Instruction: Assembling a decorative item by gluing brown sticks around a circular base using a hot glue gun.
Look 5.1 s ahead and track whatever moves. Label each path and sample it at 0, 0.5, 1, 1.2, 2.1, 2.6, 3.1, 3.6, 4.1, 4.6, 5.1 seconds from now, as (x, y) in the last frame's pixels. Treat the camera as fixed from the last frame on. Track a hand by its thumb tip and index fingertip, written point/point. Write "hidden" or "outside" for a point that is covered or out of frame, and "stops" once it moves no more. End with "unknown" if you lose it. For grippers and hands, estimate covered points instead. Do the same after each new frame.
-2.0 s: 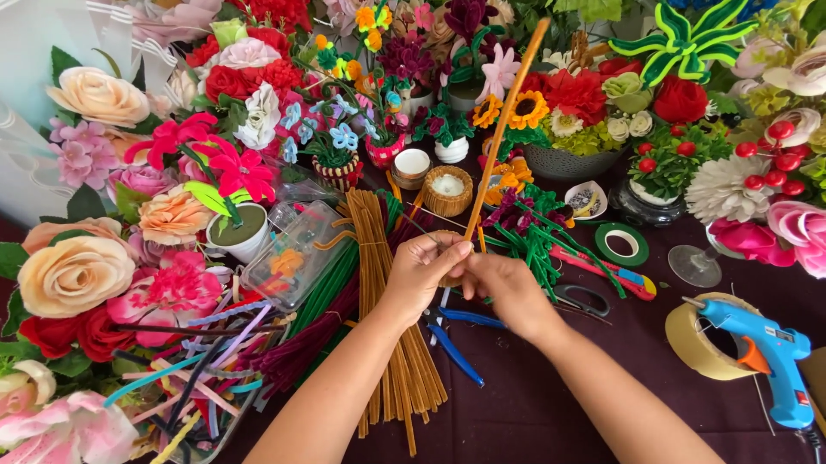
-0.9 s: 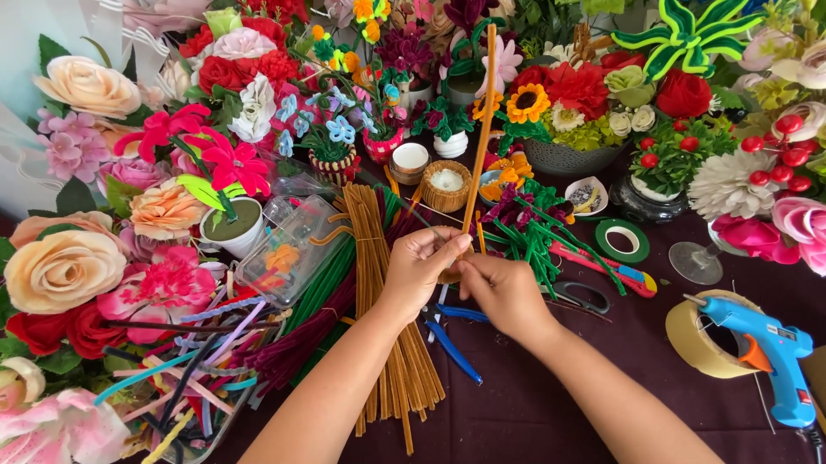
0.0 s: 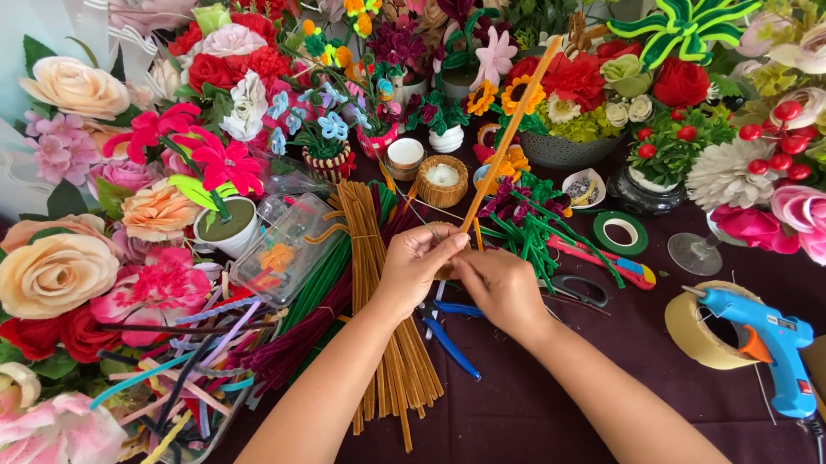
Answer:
brown pipe cleaner: (501, 150) (500, 147) (481, 144) (489, 147) (490, 150) (485, 152) (497, 153) (497, 157) (504, 162) (498, 157) (485, 161)

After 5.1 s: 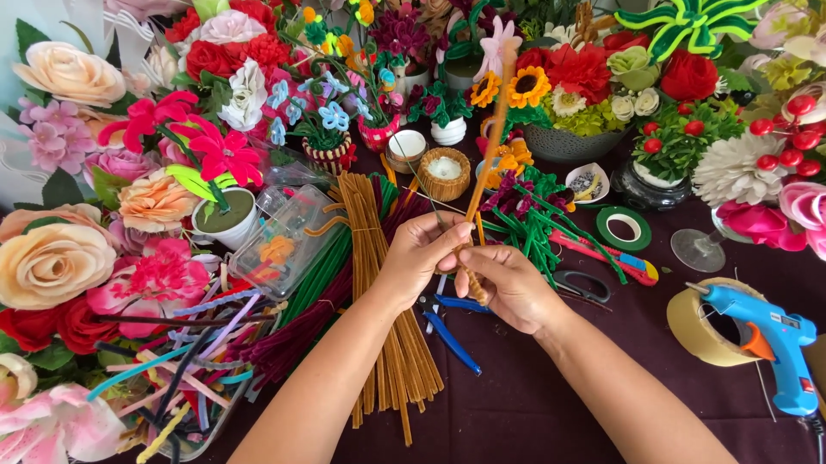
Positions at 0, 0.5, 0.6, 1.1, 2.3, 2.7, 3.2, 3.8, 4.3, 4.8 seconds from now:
brown pipe cleaner: (489, 155) (478, 148) (485, 152) (502, 159) (504, 157) (509, 173) (498, 162) (498, 159) (503, 162) (490, 160)
right hand: (460, 254)/(448, 269) (465, 250)/(457, 273) (463, 252)/(454, 265) (464, 259)/(454, 274) (462, 253)/(454, 268) (460, 256)/(454, 265) (459, 256)/(451, 269) (465, 254)/(458, 255) (461, 253)/(453, 267) (465, 252)/(453, 264)

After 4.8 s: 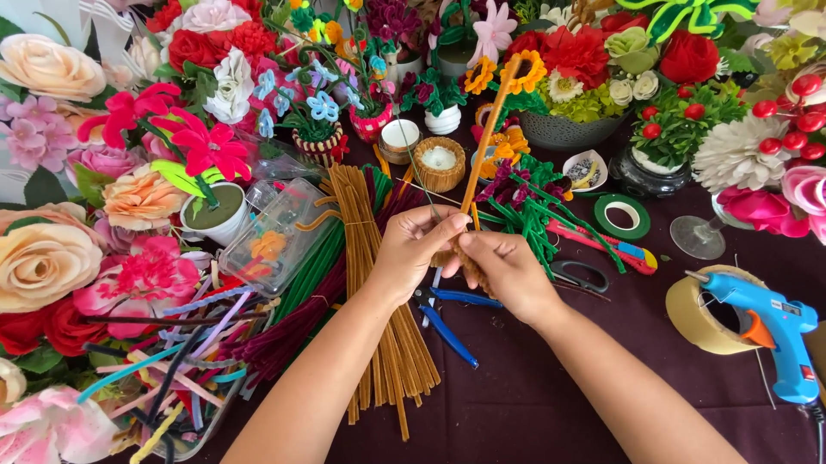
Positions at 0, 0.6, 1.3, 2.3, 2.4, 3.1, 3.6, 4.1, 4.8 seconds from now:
brown pipe cleaner: (483, 147) (493, 155) (493, 154) (483, 155) (495, 160) (488, 157) (485, 160) (482, 155) (485, 163)

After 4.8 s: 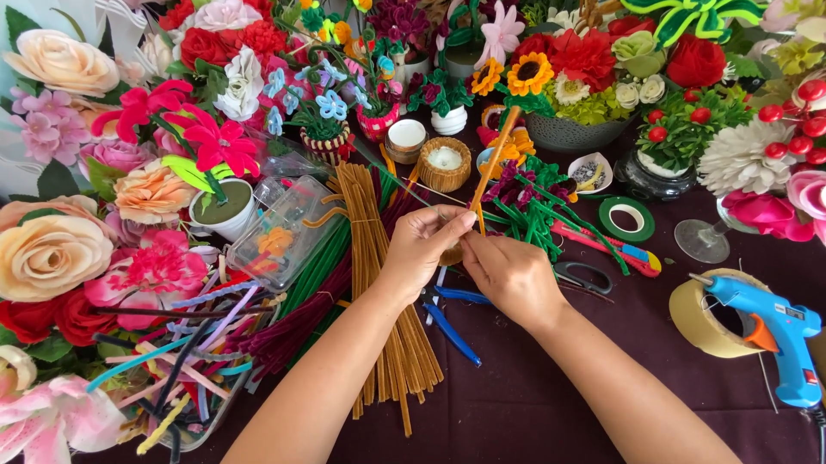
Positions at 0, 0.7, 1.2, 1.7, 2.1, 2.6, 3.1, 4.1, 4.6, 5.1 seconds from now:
brown pipe cleaner: (490, 165) (490, 175) (488, 168) (485, 171) (487, 173) (488, 176) (481, 182) (482, 177) (492, 186) (488, 184)
thin green floral wire: (421, 198) (428, 200) (433, 199) (435, 200) (433, 199) (433, 200) (442, 201) (432, 200) stops

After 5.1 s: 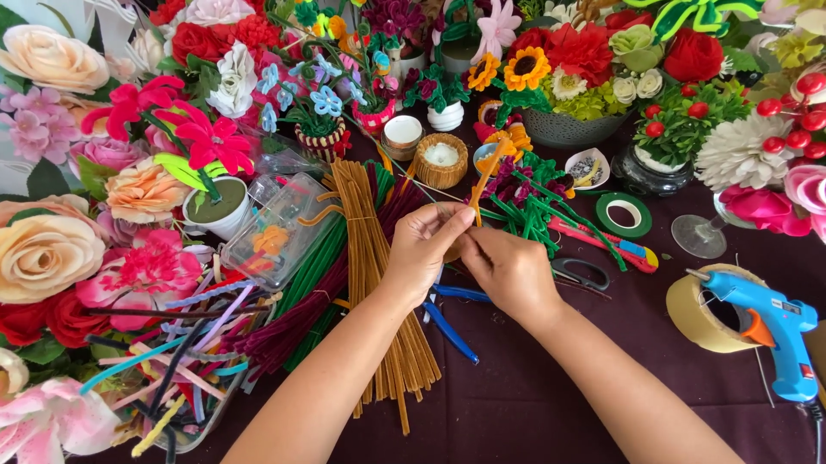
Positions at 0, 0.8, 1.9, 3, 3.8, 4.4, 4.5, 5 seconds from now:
brown pipe cleaner: (484, 178) (476, 181) (479, 182) (474, 186) (479, 185) (469, 187) (487, 265) (489, 270)

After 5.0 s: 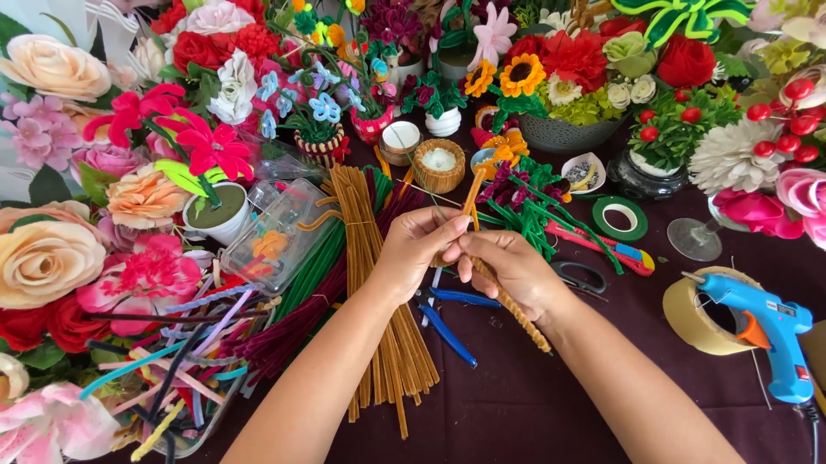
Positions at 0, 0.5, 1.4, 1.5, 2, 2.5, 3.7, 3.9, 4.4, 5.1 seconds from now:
brown pipe cleaner: (485, 271) (475, 197) (476, 200) (476, 199) (492, 288) (491, 275) (506, 312) (498, 297) (472, 205) (498, 287)
right hand: (462, 239)/(448, 249) (462, 241)/(472, 265) (464, 242)/(466, 262) (460, 242)/(464, 266) (462, 237)/(450, 240) (462, 233)/(452, 249) (465, 234)/(459, 259) (462, 239)/(454, 250) (464, 241)/(461, 248) (462, 236)/(453, 255)

